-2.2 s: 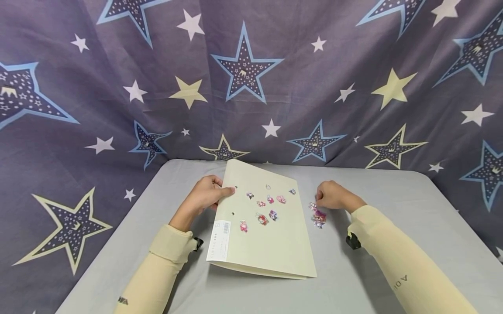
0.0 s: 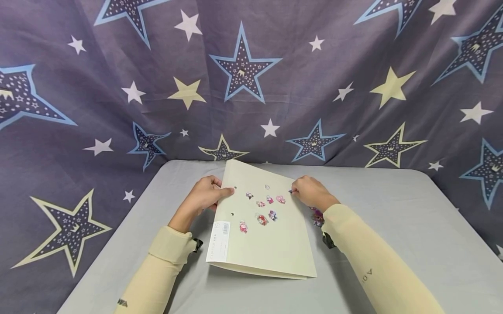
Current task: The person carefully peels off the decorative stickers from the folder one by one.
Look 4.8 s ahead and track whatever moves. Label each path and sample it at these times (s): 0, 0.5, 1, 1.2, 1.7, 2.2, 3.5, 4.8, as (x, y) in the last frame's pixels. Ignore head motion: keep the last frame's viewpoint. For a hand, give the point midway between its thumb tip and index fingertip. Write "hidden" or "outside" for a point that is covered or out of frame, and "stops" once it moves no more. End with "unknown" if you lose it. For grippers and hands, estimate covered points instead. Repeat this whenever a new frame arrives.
small dark purple sticker: (291, 191) (290, 191) (291, 189) (292, 188) (298, 186) (305, 189) (306, 195) hidden
right hand: (288, 195) (288, 192) (290, 190) (291, 188) (296, 187) (306, 190) (304, 196) (278, 199)

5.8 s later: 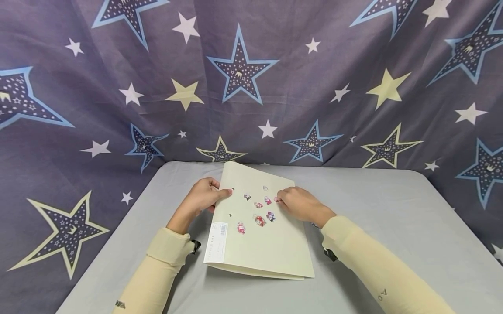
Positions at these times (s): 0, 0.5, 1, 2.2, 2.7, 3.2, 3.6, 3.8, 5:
light pink cartoon sticker: (277, 200) (277, 199) (278, 200) (279, 198) (281, 197) (285, 195) (296, 189) (300, 191) (303, 199)
right hand: (274, 201) (275, 201) (277, 202) (280, 200) (282, 198) (285, 198) (296, 195) (299, 194) (302, 202)

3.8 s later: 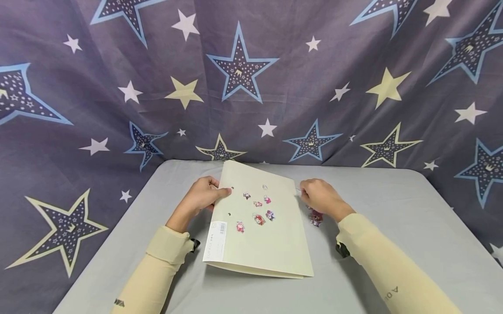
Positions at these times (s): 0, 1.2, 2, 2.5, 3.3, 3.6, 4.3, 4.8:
right hand: (299, 193) (301, 201) (286, 200) (279, 204) (268, 214) stops

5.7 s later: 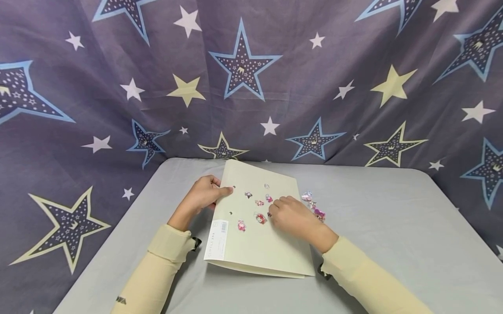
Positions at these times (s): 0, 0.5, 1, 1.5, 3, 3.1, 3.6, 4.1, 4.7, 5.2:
purple cartoon sticker: (270, 214) (270, 212) (271, 211) (271, 211) (301, 195) (305, 195) (318, 199) (312, 203) hidden hidden
right hand: (269, 214) (271, 212) (272, 213) (273, 213) (302, 196) (306, 196) (317, 200) (308, 205) (298, 203) (278, 208)

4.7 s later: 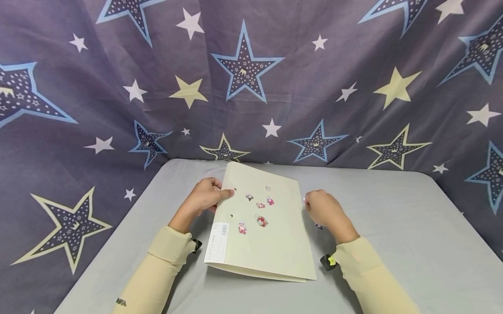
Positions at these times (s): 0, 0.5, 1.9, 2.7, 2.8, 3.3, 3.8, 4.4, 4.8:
red cartoon sticker: (262, 222) (262, 222) (261, 220) (261, 219) (261, 219) (264, 217) (276, 205) (297, 192) (308, 189)
right hand: (300, 206) (279, 210) (256, 222) (260, 221) (261, 220) (264, 215) (275, 204) (294, 192) (307, 191)

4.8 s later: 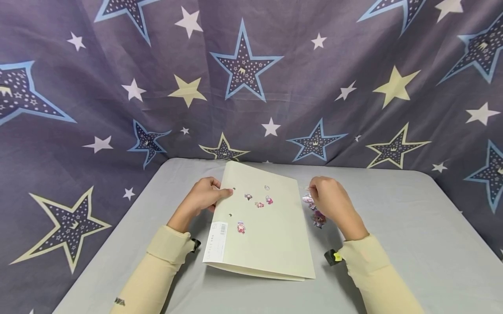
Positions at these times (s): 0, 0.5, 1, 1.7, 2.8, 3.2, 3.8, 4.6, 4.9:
red cartoon sticker: (307, 188) (313, 195) (315, 200) (313, 204) stops
right hand: (306, 190) (311, 195) (312, 200) (309, 208) (281, 210) (269, 217) (248, 225) (239, 229) (237, 230)

